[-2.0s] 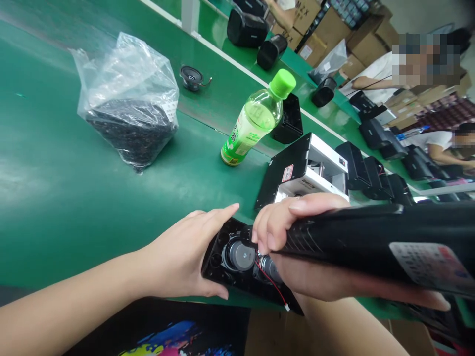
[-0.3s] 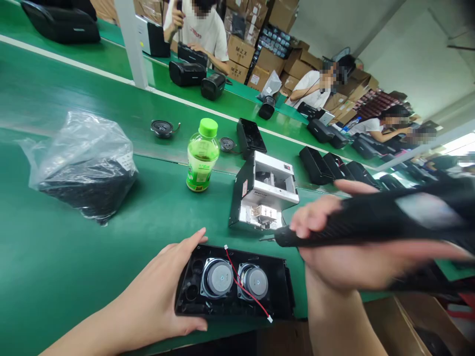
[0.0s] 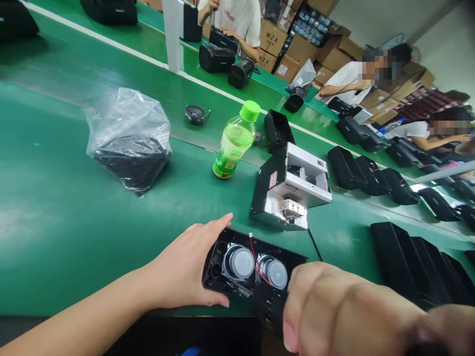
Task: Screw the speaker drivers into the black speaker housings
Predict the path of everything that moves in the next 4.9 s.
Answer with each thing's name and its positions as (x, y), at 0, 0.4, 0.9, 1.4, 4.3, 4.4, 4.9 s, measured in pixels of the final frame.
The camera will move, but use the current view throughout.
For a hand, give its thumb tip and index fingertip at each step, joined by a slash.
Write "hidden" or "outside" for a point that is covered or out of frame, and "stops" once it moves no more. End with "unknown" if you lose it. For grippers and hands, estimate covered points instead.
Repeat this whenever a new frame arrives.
black electric screwdriver: hidden hidden (306, 303) (286, 301) (277, 306) stops
black speaker housing with two drivers: (256, 272) (247, 267) (246, 266) (248, 267) stops
left hand: (224, 305)/(230, 215) (229, 310)/(232, 214) stops

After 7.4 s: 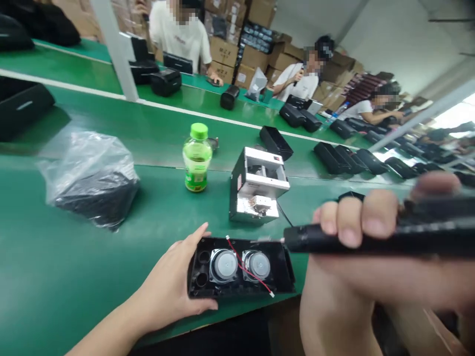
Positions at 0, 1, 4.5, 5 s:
black electric screwdriver: hidden (312, 186) (296, 190) (296, 190)
black speaker housing with two drivers: (241, 267) (254, 266) (197, 130) (197, 130)
left hand: (210, 299)/(204, 227) (208, 303)/(193, 216) (173, 203)/(172, 201) (164, 203)/(164, 200)

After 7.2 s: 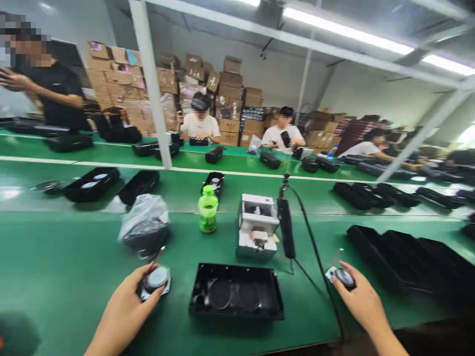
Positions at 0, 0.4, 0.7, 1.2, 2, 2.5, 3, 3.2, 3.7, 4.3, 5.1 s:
black electric screwdriver: (286, 227) (286, 227) (286, 227) (286, 227) (286, 227) (286, 227) (286, 227) (286, 227) (286, 227) (286, 227) (291, 205)
round speaker driver with red wire: (155, 281) (161, 287) (164, 294) (143, 314) (222, 298) (220, 296) (220, 297) (220, 298) (219, 301) (218, 304) hidden
round speaker driver with red wire: (341, 277) (343, 279) (344, 281) (319, 284) (257, 291) (249, 287) (248, 288) (250, 292) stops
left hand: (156, 290)/(155, 273) (164, 290)/(152, 285) (160, 300)/(174, 285) (141, 324)/(159, 298) (218, 293)/(225, 288) (217, 288)/(225, 287) (216, 292)/(222, 289) (215, 294)/(224, 289) (212, 294)/(224, 290) (210, 302)/(225, 290) (252, 316)/(249, 291)
right hand: (331, 269)/(337, 267) (330, 273)/(335, 273) (329, 271)/(338, 276) unknown

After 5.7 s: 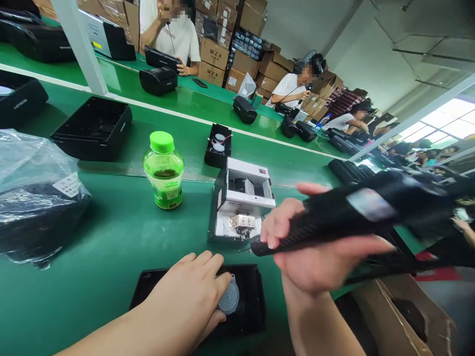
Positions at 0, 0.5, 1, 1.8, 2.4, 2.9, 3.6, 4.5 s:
black electric screwdriver: (345, 213) (355, 258) (325, 248) (314, 249) (313, 263) (316, 262) (326, 207) (321, 322)
left hand: (220, 314)/(224, 282) (205, 308)/(223, 290) (203, 315)/(223, 288) (209, 320)/(223, 289) (212, 310)/(224, 283) (218, 314)/(226, 284) (223, 317)/(227, 284) (220, 311)/(224, 284)
right hand: (421, 229)/(303, 189) (465, 283)/(320, 229) (403, 260)/(295, 230) (385, 280)/(289, 225) (342, 298)/(267, 244) (372, 312)/(288, 238) (409, 200)/(292, 180) (340, 304)/(320, 291)

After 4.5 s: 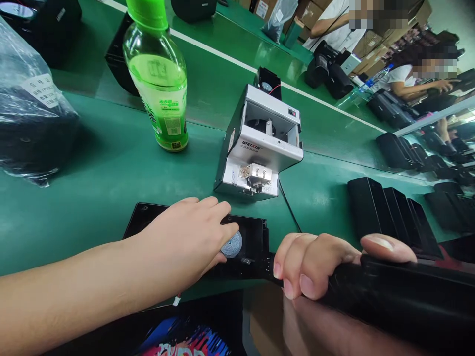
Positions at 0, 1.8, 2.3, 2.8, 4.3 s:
left hand: (220, 254)/(226, 233) (245, 264)/(234, 275) (241, 264)/(234, 275) (240, 258)/(233, 271) (224, 253)/(232, 235)

